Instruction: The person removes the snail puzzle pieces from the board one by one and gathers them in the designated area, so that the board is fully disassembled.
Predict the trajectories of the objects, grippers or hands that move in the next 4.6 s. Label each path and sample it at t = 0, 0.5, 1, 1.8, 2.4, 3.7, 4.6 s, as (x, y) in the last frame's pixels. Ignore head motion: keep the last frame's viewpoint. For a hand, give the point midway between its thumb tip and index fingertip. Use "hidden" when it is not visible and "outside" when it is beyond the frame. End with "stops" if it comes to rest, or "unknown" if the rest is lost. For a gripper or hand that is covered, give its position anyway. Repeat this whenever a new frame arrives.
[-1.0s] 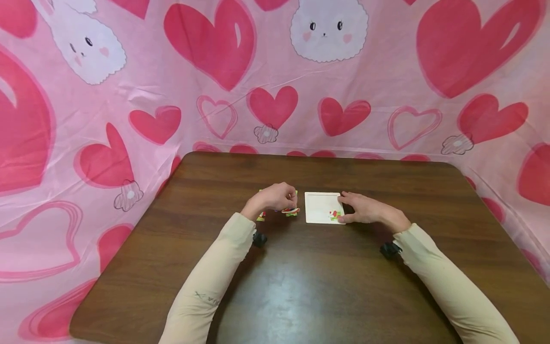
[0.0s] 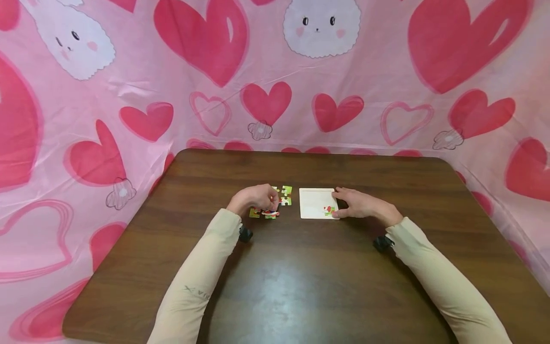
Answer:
green and red snail puzzle corner piece: (329, 211) (329, 211) (329, 211) (329, 211) (329, 211) (321, 208) (289, 210)
left hand: (274, 211) (278, 204) (296, 199) (321, 207) (328, 211) (320, 206) (286, 208)

